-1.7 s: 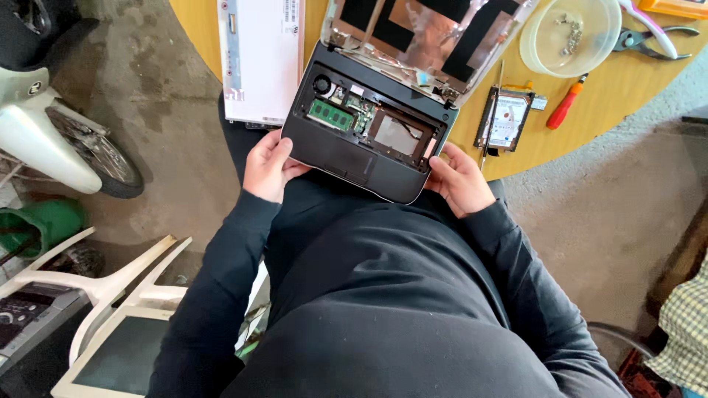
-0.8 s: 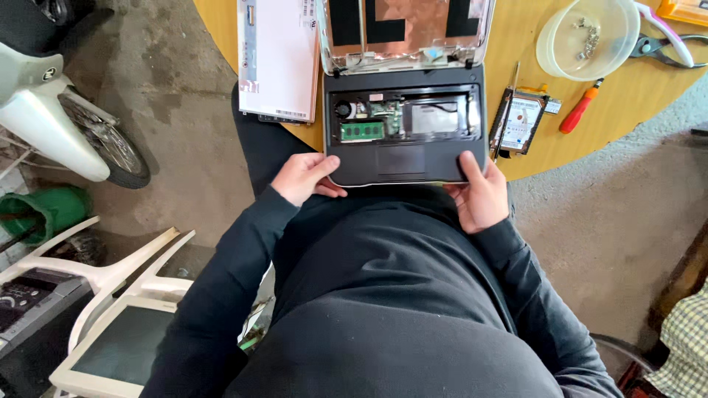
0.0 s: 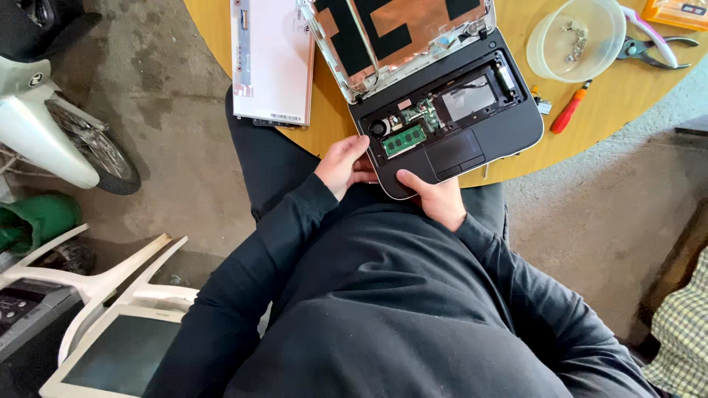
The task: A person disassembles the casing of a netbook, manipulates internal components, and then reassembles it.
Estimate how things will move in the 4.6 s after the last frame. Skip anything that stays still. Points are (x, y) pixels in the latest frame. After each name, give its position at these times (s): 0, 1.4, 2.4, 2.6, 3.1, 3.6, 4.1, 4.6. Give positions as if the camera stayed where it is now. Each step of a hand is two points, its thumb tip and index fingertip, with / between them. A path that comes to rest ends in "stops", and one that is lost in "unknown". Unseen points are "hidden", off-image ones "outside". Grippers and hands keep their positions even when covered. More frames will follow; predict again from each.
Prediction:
open black and white netbook: (429, 88) (403, 89) (398, 84) (400, 89) (398, 92) (430, 140) (404, 144) (404, 145)
left hand: (372, 137)/(378, 146) (367, 163)/(370, 139) (353, 171)/(355, 135) (351, 169)/(356, 139) (348, 161)/(359, 133) (362, 196)/(365, 163) (368, 228)/(349, 204) (380, 222)/(365, 204)
right hand: (398, 171)/(418, 158) (421, 181)/(416, 160) (445, 165)/(471, 139) (446, 168)/(447, 154) (433, 192)/(425, 169) (424, 199)/(460, 167) (393, 208)/(401, 195) (400, 202)/(412, 188)

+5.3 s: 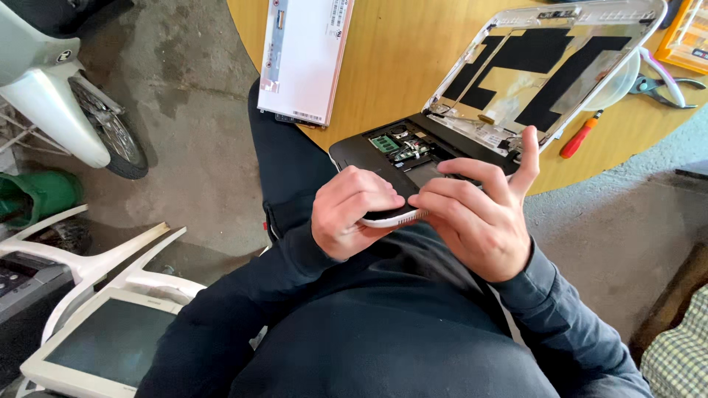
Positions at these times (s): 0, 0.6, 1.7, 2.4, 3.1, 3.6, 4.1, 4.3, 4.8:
open black and white netbook: (448, 142) (454, 154) (424, 152) (414, 120) (429, 109) (432, 96) (432, 89) stops
thin black precision screwdriver: (511, 139) (511, 139) (511, 139) (511, 139) (511, 139) (511, 139) (511, 139) (504, 147) (535, 134)
left hand: (410, 215)/(399, 202) (370, 172)/(364, 152) (328, 151)/(335, 151) (330, 147)/(335, 139) (342, 159)/(343, 142) (362, 152)/(364, 119) (365, 160)/(364, 127) (367, 158)/(369, 136) (370, 161)/(373, 154)
right hand: (426, 195)/(415, 198) (437, 227)/(421, 226) (444, 247)/(430, 239) (461, 197)/(480, 172) (473, 187)/(486, 166) (459, 188)/(477, 161) (497, 179)/(511, 176) (493, 175)/(504, 178) (518, 174)/(522, 179)

